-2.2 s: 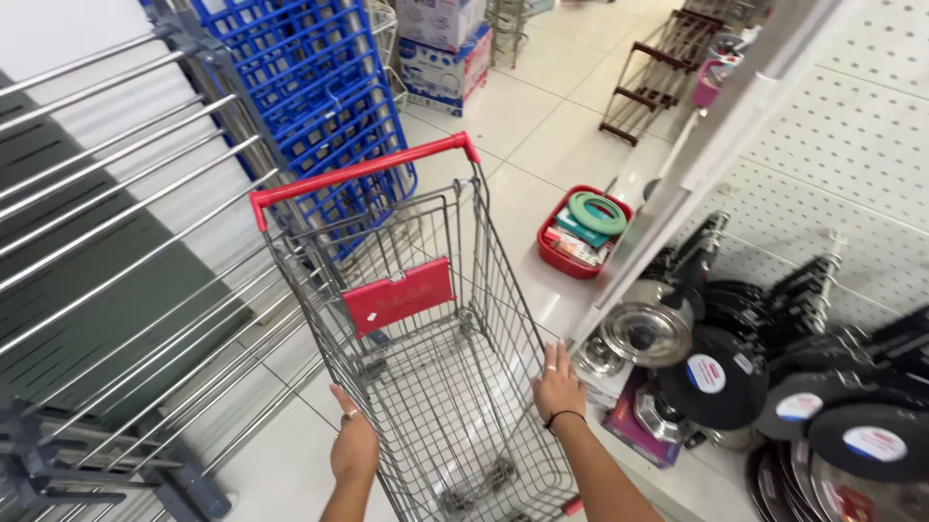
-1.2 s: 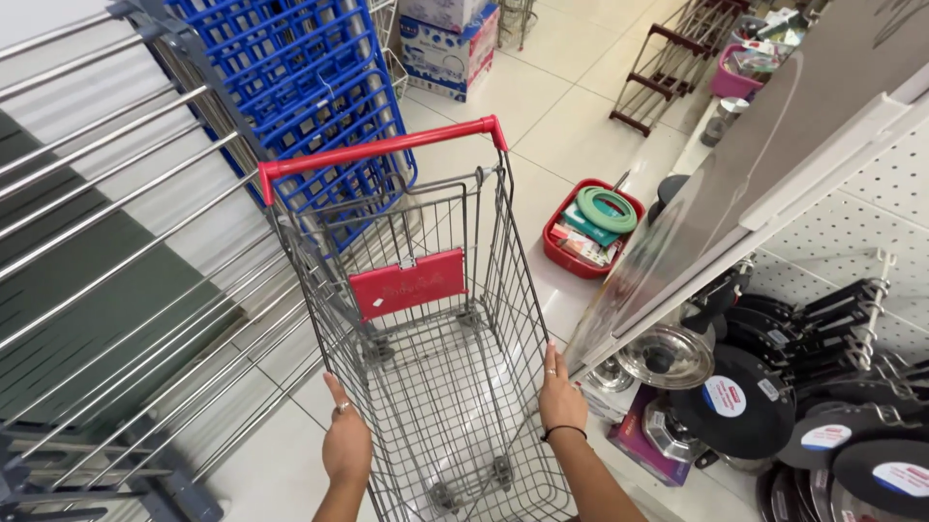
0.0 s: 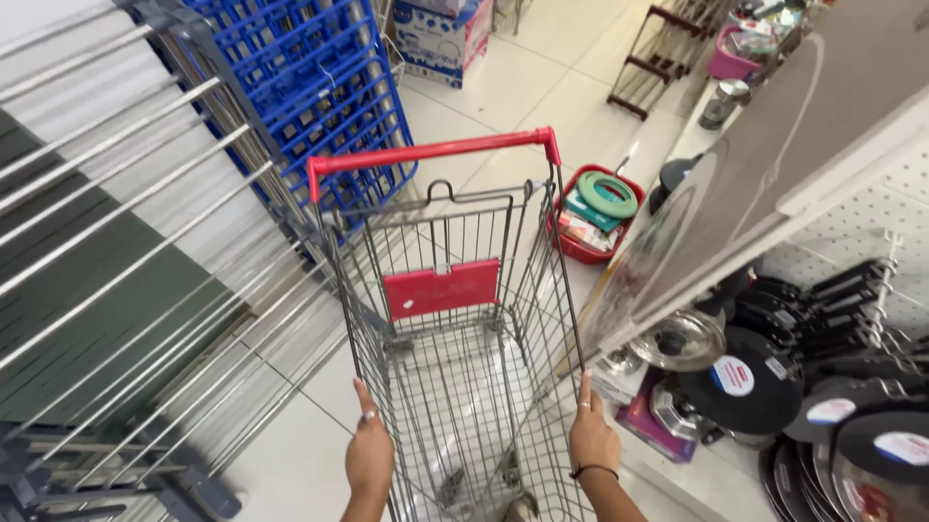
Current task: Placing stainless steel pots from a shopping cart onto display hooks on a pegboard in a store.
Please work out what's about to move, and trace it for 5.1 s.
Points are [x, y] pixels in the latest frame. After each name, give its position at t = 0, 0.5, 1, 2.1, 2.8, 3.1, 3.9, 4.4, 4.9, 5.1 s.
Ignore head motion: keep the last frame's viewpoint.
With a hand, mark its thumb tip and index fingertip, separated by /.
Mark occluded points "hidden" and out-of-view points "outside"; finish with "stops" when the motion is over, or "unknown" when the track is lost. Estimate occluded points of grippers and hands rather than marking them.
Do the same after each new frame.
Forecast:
empty wire shopping cart with red handle: [453, 345] [455, 345] [458, 334] [450, 268] [475, 235] [483, 215] [489, 190] [492, 190] [493, 172] [497, 176]
left hand: [373, 430]/[349, 384] [363, 401]/[346, 352] [360, 374]/[348, 323] [363, 301]/[357, 257] [390, 248]/[395, 209] [396, 223]/[402, 186] [405, 196]/[413, 161] [411, 191]/[420, 156] [434, 161]/[429, 134] [459, 147]/[458, 126]
right hand: [589, 421]/[593, 370] [577, 420]/[582, 370] [571, 416]/[580, 368] [546, 349]/[555, 317] [549, 329]/[564, 299] [552, 302]/[564, 270] [545, 270]/[557, 242] [545, 269]/[554, 241] [533, 245]/[554, 221] [530, 214]/[551, 195]

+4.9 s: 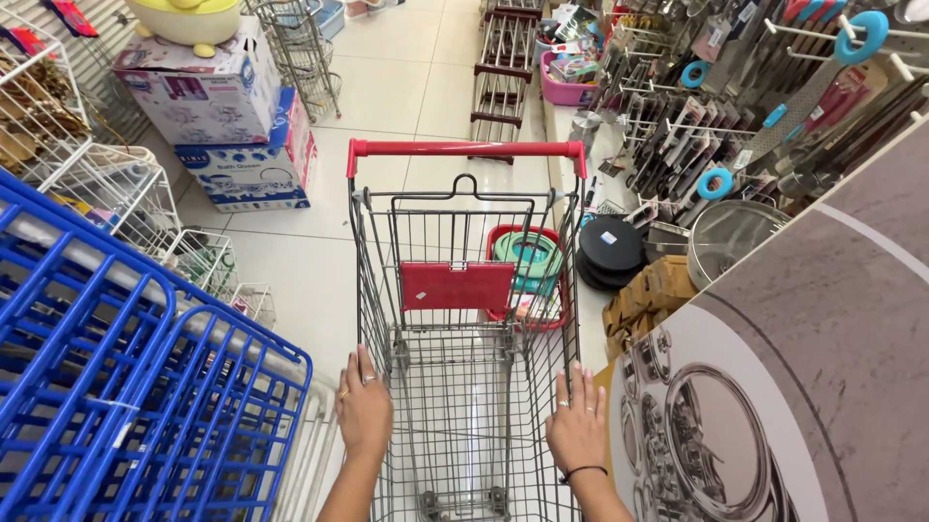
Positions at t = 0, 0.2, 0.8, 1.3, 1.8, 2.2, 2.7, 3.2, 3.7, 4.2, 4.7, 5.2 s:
left hand: [381, 376]/[358, 347] [415, 356]/[398, 326] [541, 440]/[545, 383] outside unknown
right hand: [556, 416]/[562, 370] [543, 392]/[556, 356] [655, 506]/[682, 455] outside unknown

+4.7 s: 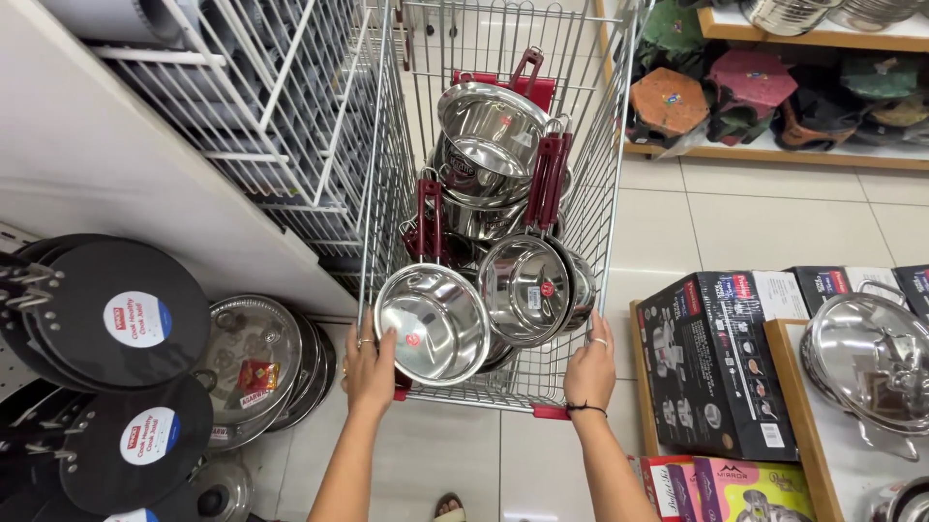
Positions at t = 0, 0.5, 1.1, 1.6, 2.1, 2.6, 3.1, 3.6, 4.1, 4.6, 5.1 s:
shopping cart loaded with steel pots: [491, 215] [486, 223] [489, 272] [482, 327] [489, 419] outside outside outside outside outside outside
left hand: [392, 332]/[366, 313] [391, 355]/[365, 329] [379, 434]/[357, 406] [344, 509]/[325, 477] outside outside outside outside outside outside outside
right hand: [589, 346]/[596, 311] [588, 359]/[595, 327] [595, 443]/[604, 405] outside/[629, 500] outside outside outside outside outside outside outside

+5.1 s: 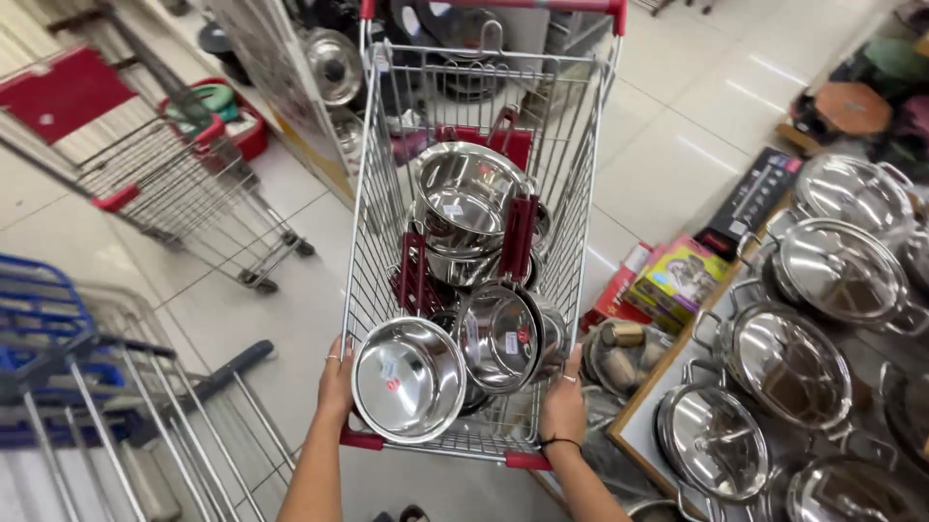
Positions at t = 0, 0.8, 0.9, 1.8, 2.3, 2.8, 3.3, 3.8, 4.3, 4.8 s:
shopping cart loaded with steel pots: [467, 258] [436, 262] [431, 261] [388, 257] [360, 248] [338, 233] [318, 222] [306, 220] [298, 214] [297, 214]
left hand: [350, 350]/[343, 334] [346, 394]/[336, 379] [353, 401]/[340, 386] [355, 383]/[330, 379] [340, 370]/[319, 373] [326, 352]/[304, 355] [320, 337]/[300, 345] [300, 317]/[301, 329] [308, 312]/[324, 326] [304, 311]/[322, 320]
right hand: [558, 379]/[581, 344] [562, 350]/[571, 311] [562, 346]/[569, 303] [529, 270]/[521, 234] [505, 252]/[497, 220] [482, 232]/[474, 204] [455, 210]/[443, 184] [441, 195]/[424, 169] [434, 182]/[417, 158] [431, 185]/[415, 162]

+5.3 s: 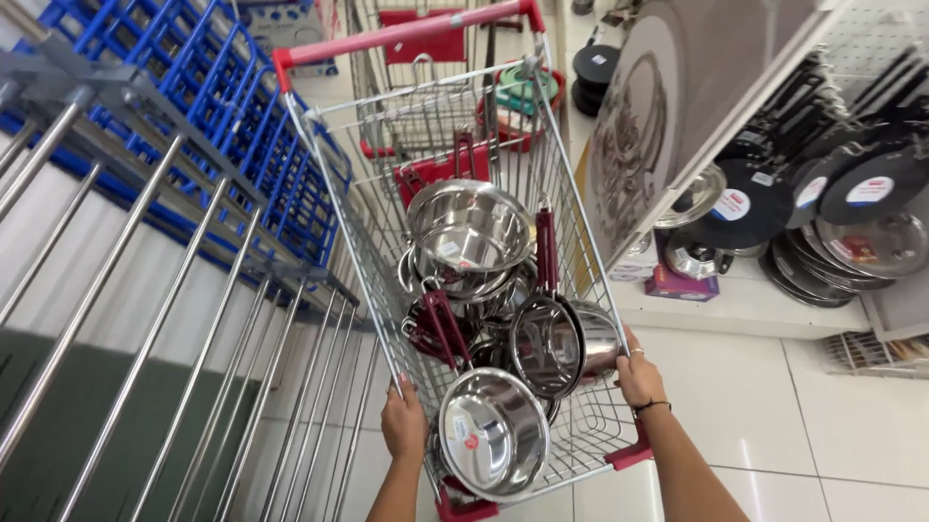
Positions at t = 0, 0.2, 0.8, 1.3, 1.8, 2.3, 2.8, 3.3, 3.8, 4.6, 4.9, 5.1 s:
shopping cart loaded with steel pots: [476, 283] [489, 280] [547, 265] [556, 267] [586, 260] [621, 254] [641, 264] [613, 286] [612, 287] [625, 279] [633, 272] [642, 267]
left hand: [403, 377]/[411, 389] [416, 374]/[423, 383] [441, 363]/[450, 375] [445, 370]/[455, 385] [450, 364]/[460, 377] [472, 371]/[476, 385] [480, 385]/[481, 395] [480, 376]/[482, 389] [483, 374]/[487, 389] [488, 380]/[491, 389] [493, 379]/[499, 390] [498, 382]/[507, 391]
right hand: [624, 360]/[627, 323] [636, 353]/[640, 311] [641, 309]/[637, 267] [635, 298]/[628, 259] [638, 288]/[631, 246] [652, 283]/[642, 242] [651, 274]/[647, 236] [662, 270]/[641, 238] [665, 271]/[644, 238] stops

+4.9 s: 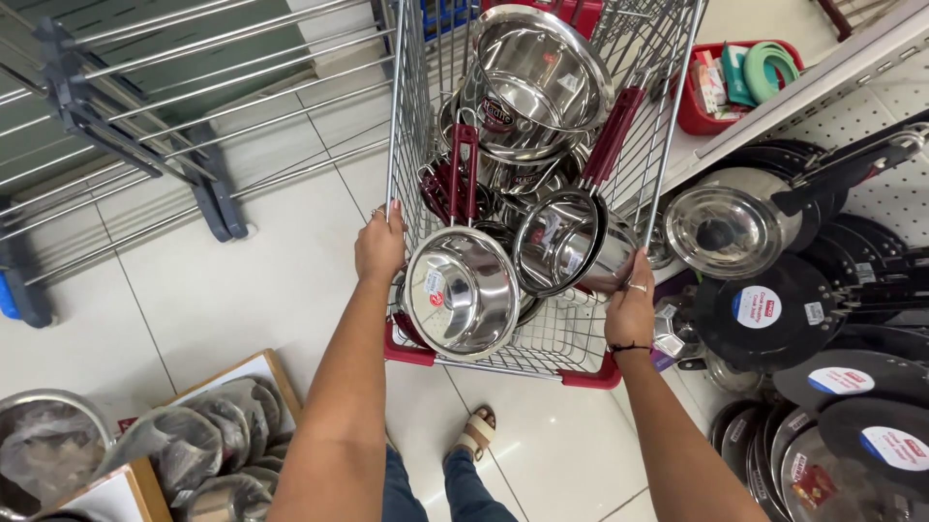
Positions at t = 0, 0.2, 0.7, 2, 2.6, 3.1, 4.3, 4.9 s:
shopping cart loaded with steel pots: [523, 157] [532, 158] [536, 166] [543, 140] stops
steel saucepan with maroon handle: [462, 293] [462, 293] [462, 293] [468, 313] [528, 265] [706, 242] outside outside
left hand: [394, 204]/[397, 224] [395, 210]/[400, 232] [393, 214]/[396, 229] [432, 285]/[440, 259] [491, 219]/[514, 184] [701, 157]/[783, 110] outside outside
right hand: [627, 295]/[646, 247] [631, 295]/[646, 248] [633, 295]/[647, 249] [496, 298]/[503, 256] [576, 207]/[590, 193] [847, 179]/[881, 168] outside outside

